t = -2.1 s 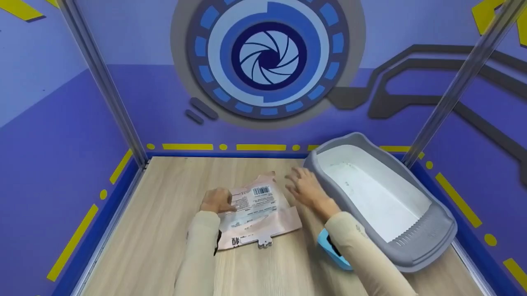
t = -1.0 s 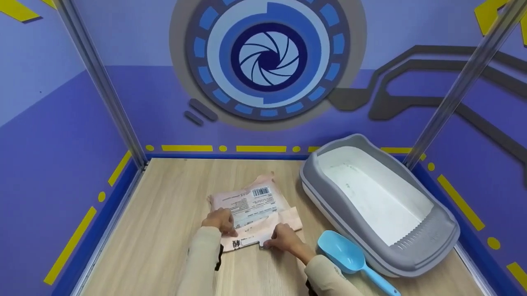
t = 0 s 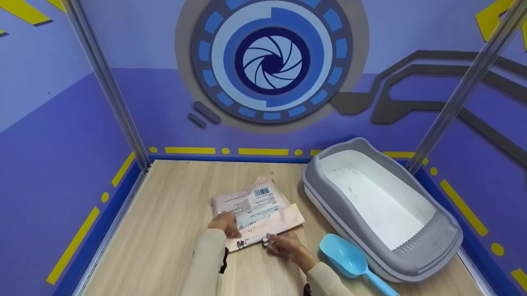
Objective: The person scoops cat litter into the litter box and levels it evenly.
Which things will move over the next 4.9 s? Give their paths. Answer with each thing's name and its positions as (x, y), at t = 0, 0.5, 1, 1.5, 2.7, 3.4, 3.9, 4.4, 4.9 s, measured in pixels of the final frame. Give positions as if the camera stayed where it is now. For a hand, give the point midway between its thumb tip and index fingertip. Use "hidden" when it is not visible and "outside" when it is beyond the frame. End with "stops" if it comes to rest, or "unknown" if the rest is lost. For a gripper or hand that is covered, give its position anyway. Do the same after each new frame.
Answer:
white sealing clip: (265, 238) (266, 237) (266, 238) (267, 239) (281, 238) stops
right hand: (270, 240) (271, 237) (272, 239) (274, 241) (288, 244) (291, 248) (301, 219) (302, 205) (304, 202)

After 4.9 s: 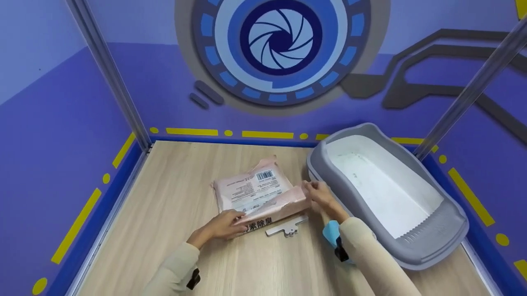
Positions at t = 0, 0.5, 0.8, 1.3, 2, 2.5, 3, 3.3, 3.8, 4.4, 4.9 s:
pink cat litter bag: (258, 196) (262, 200) (261, 205) (261, 206) (260, 205) (261, 204) (262, 200) (264, 198) (268, 191) stops
left hand: (250, 224) (249, 238) (254, 247) (245, 238) (248, 235) (250, 231) (252, 226) (252, 216) (251, 194) (249, 195) (252, 199)
right hand: (308, 189) (312, 207) (307, 217) (306, 230) (303, 234) (305, 239) (302, 229) (304, 233) (307, 233) (307, 230) (347, 246)

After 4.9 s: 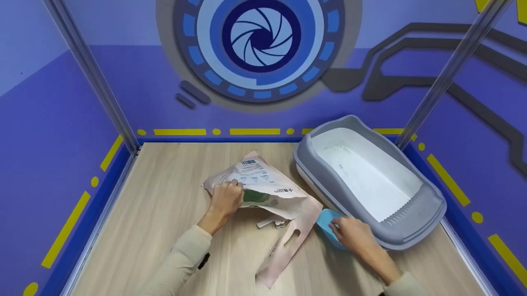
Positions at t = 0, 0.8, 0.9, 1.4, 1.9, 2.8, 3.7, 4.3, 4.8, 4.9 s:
blue plastic scoop: (333, 228) (336, 228) (334, 224) (331, 217) (333, 214) (302, 221) (269, 201) (267, 200) (263, 196) (261, 194)
right hand: (333, 231) (358, 251) (353, 248) (343, 237) (346, 234) (324, 234) (285, 210) (279, 210) (274, 202) (272, 202)

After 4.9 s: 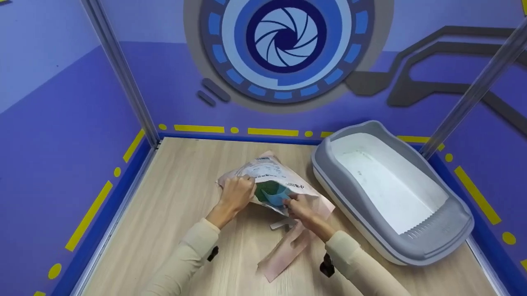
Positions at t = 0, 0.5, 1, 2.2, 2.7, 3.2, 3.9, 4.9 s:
blue plastic scoop: (278, 197) (272, 193) (272, 193) (281, 201) (284, 206) (292, 220) (339, 184) (385, 159)
left hand: (255, 186) (254, 190) (252, 186) (252, 185) (253, 187) (253, 187) (256, 194) (259, 199)
right hand: (287, 205) (279, 197) (276, 198) (290, 212) (300, 221) (314, 239) (365, 207) (397, 167)

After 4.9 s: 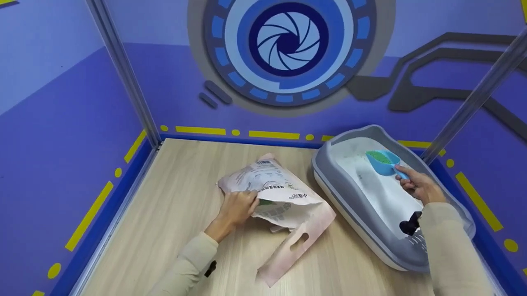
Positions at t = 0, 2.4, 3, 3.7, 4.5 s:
blue plastic scoop: (385, 164) (409, 181) (374, 167) (321, 215) (288, 216)
right hand: (398, 172) (419, 191) (397, 177) (350, 215) (304, 221)

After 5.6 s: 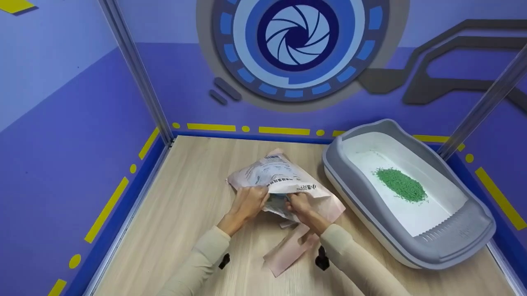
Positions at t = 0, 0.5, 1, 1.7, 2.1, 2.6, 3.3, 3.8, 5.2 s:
blue plastic scoop: (282, 198) (282, 197) (283, 196) (297, 211) (305, 208) (334, 196) (393, 149) (399, 153) (397, 187)

